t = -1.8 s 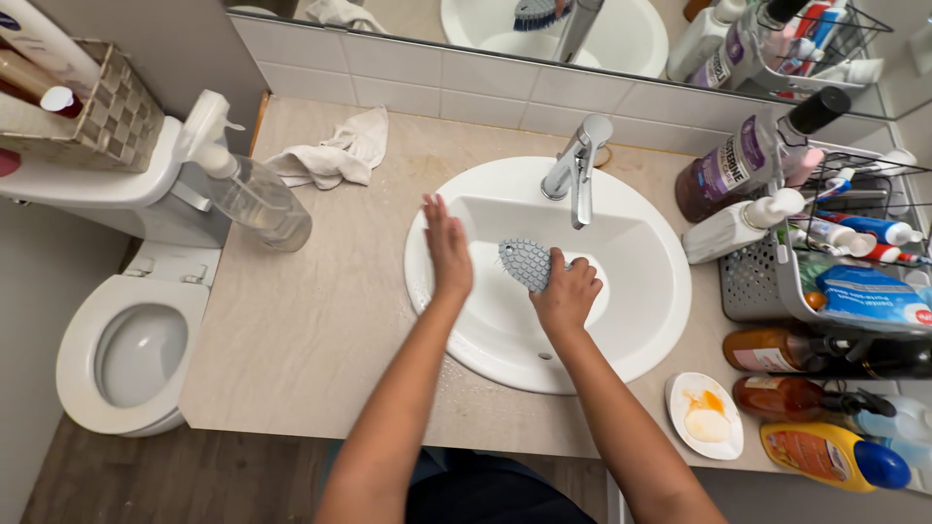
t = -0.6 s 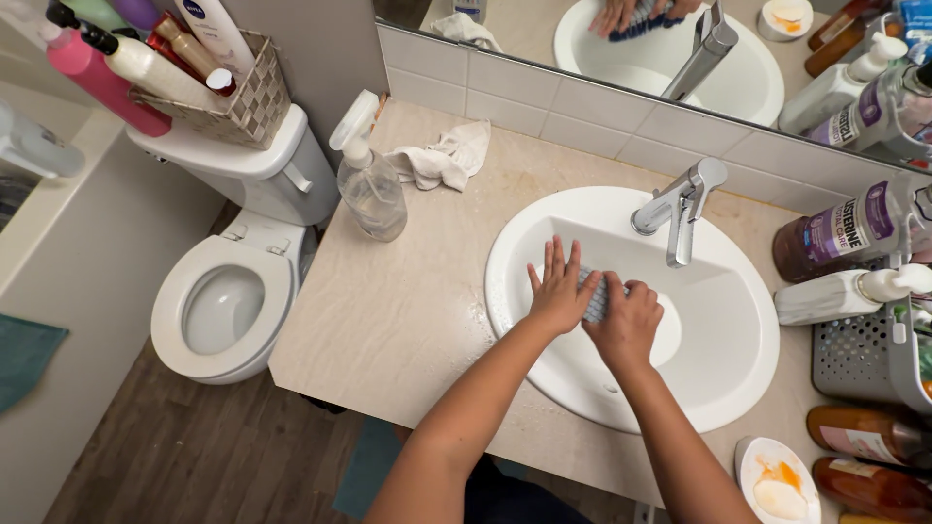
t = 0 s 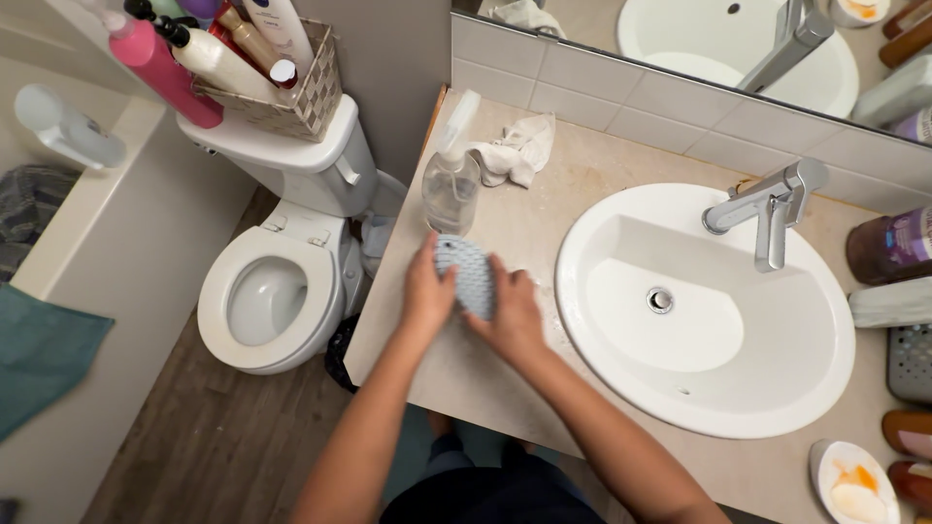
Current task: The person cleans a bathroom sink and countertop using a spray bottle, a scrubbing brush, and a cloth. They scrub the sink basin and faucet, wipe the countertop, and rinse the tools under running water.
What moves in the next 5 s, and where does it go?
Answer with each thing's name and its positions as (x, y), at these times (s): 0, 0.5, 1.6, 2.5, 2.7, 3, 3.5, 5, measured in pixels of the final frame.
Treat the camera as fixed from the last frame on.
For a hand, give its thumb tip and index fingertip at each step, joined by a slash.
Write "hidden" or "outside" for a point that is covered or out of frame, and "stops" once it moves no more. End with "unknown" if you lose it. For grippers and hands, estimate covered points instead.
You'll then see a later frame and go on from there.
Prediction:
grey scrubbing brush: (466, 277) (406, 269) (412, 283) stops
white cloth: (515, 151) (515, 151) (612, 178) (726, 323) (728, 318) (732, 317) (714, 306) (692, 310)
chrome faucet handle: (802, 186) (802, 186) (802, 186) (802, 186) (802, 186) (802, 186) (782, 193) (772, 190)
left hand: (455, 266)/(432, 230) (415, 260)/(399, 228) (528, 295)/(533, 280) (707, 262)/(702, 265) (702, 297)/(696, 300) (713, 297)/(700, 278) (776, 219)/(752, 228) (687, 269)/(673, 273)
right hand: (470, 318)/(496, 257) (392, 309)/(428, 255) (651, 187)/(645, 186) (739, 295)/(719, 288) (744, 282)/(718, 281) (727, 291)/(712, 284) (719, 281)/(711, 268) (699, 296)/(690, 287)

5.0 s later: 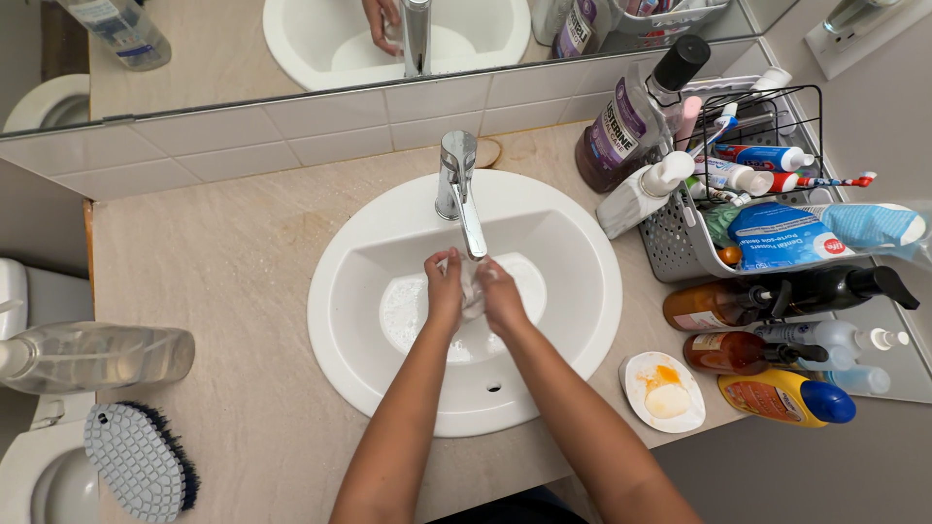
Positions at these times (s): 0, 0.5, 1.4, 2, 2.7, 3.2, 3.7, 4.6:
white cloth: (472, 291) (480, 299) (481, 287) (465, 283) (475, 282) (457, 283) (452, 292) (487, 277)
left hand: (452, 251)/(450, 256) (476, 302)/(468, 294) (474, 294)/(466, 287) (434, 272)/(445, 272) (463, 259)/(465, 263) (454, 279)/(454, 269) (448, 283)/(452, 279) (481, 259)/(480, 261)
right hand: (480, 267)/(473, 258) (486, 282)/(484, 275) (494, 272)/(488, 267) (464, 263)/(464, 258) (483, 258)/(476, 261) (476, 282)/(480, 270) (463, 292)/(469, 282) (543, 306)/(531, 289)

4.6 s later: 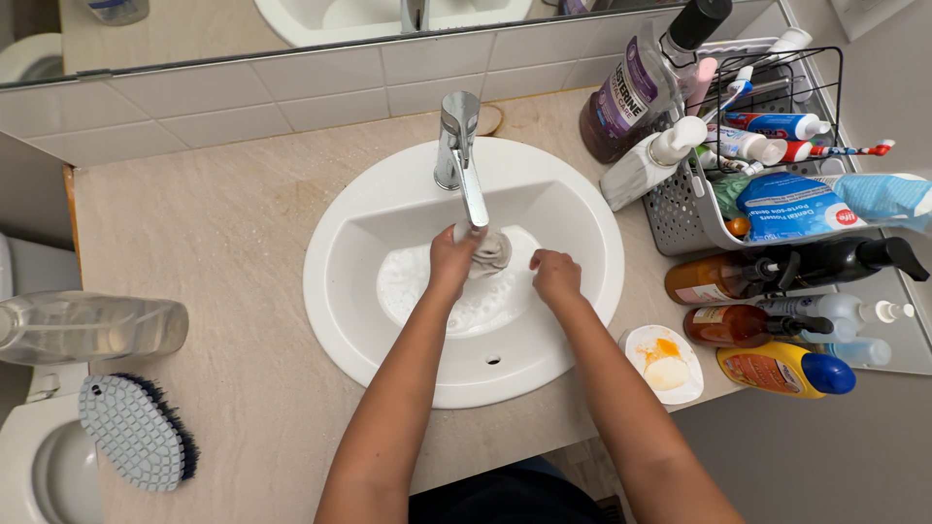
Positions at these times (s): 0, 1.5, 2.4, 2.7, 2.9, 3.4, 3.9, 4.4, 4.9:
white cloth: (486, 250) (470, 260) (462, 288) (464, 283) (457, 302) (446, 311) (530, 228) (443, 144) (458, 99)
left hand: (481, 231)/(479, 234) (457, 241)/(466, 249) (420, 253)/(445, 266) (480, 279)/(473, 281) (441, 275)/(445, 296) (426, 278)/(436, 307) (457, 250)/(453, 232) (472, 186)/(464, 176) (475, 188)/(466, 183)
right hand: (542, 280)/(530, 263) (471, 250)/(473, 265) (495, 244)/(489, 214) (471, 274)/(454, 276) (461, 293)/(451, 291) (451, 295)/(447, 322) (543, 240)/(545, 207) (462, 149)/(441, 130) (488, 96)/(472, 96)

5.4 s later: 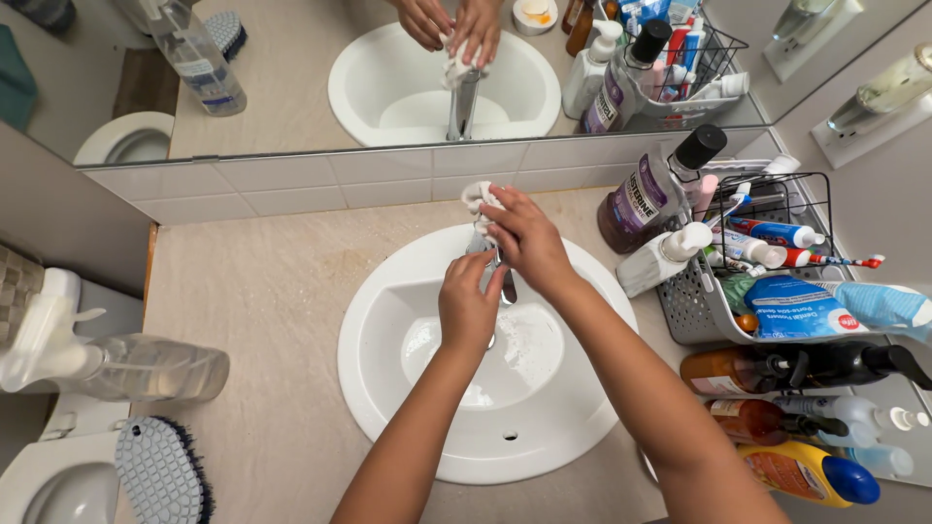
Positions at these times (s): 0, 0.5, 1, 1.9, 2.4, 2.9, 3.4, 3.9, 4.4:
white cloth: (479, 202) (513, 198) (502, 196) (475, 247) (473, 251) (474, 246) (477, 243) (507, 257) (514, 266)
left hand: (503, 269)/(493, 254) (504, 264)/(495, 259) (504, 263)/(497, 256) (478, 314)/(479, 295) (485, 320)/(486, 309) (494, 324)/(494, 305) (497, 317)/(493, 302) stops
right hand: (494, 227)/(487, 206) (516, 177)/(513, 179) (504, 183)/(510, 176) (504, 272)/(489, 263) (502, 274)/(487, 266) (505, 264)/(493, 253) (485, 246)/(503, 243) (504, 250)/(516, 251) (514, 254)/(514, 243)

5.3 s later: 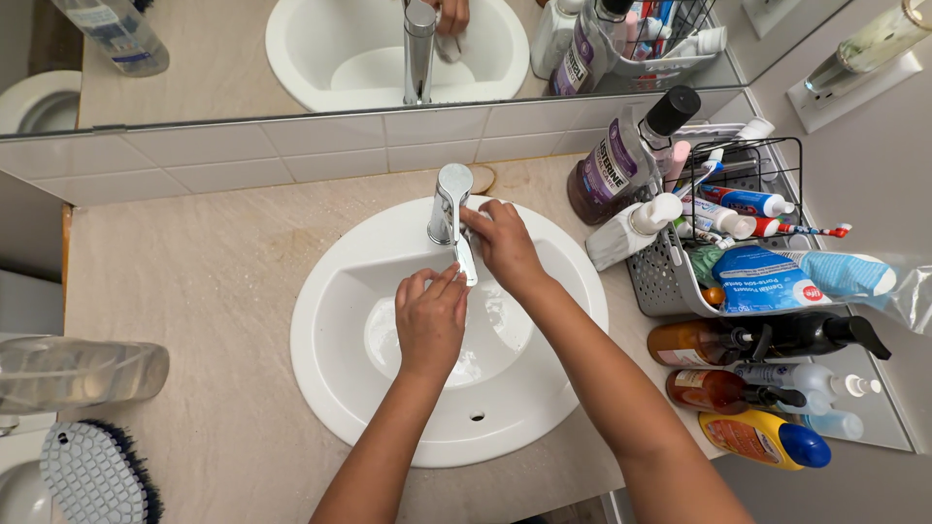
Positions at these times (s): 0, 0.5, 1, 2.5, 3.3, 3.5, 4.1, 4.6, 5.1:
white cloth: (475, 239) (484, 275) (480, 306) (485, 198) (461, 218) (459, 182) (469, 217) (463, 181) (473, 210)
left hand: (465, 293)/(461, 279) (464, 290)/(461, 278) (463, 287)/(457, 284) (458, 239)/(449, 218) (462, 222)/(457, 192) (459, 196)/(458, 181) stops
right hand: (479, 240)/(457, 218) (484, 263)/(461, 242) (490, 284)/(469, 269) (500, 181)/(498, 163) (461, 204)/(451, 211) (469, 191)/(454, 191) (480, 206)/(468, 201) (467, 193)/(446, 191) (484, 197)/(484, 184)

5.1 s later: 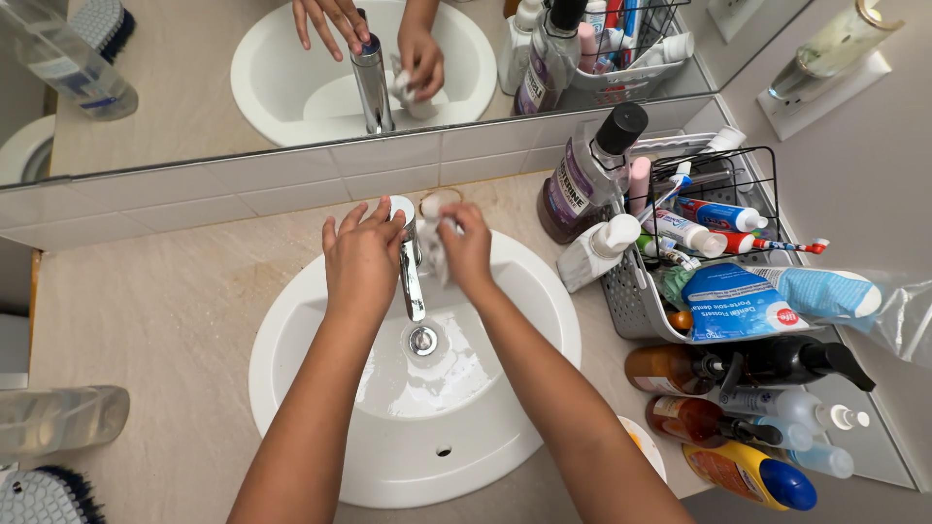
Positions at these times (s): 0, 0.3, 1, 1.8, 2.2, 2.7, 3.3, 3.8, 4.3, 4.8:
white cloth: (433, 237) (390, 200) (444, 257) (367, 297) (409, 191) (392, 240) (406, 300) (408, 283) (396, 242) (394, 255)
left hand: (401, 230)/(404, 217) (404, 232)/(407, 218) (375, 244)/(378, 219) (358, 272)/(352, 260) (408, 204)/(410, 191) (397, 266)/(402, 254) (404, 303)/(403, 292) (406, 272)/(407, 262) (395, 251)/(393, 242) (409, 269)/(413, 263)
right hand: (444, 224)/(443, 211) (409, 181)/(388, 186) (450, 243)/(444, 241) (417, 329)/(406, 327) (445, 334)/(434, 336) (462, 313)/(451, 306) (459, 314)/(448, 310) (465, 316)/(458, 304) (403, 261)/(415, 205) (395, 264)/(381, 209)

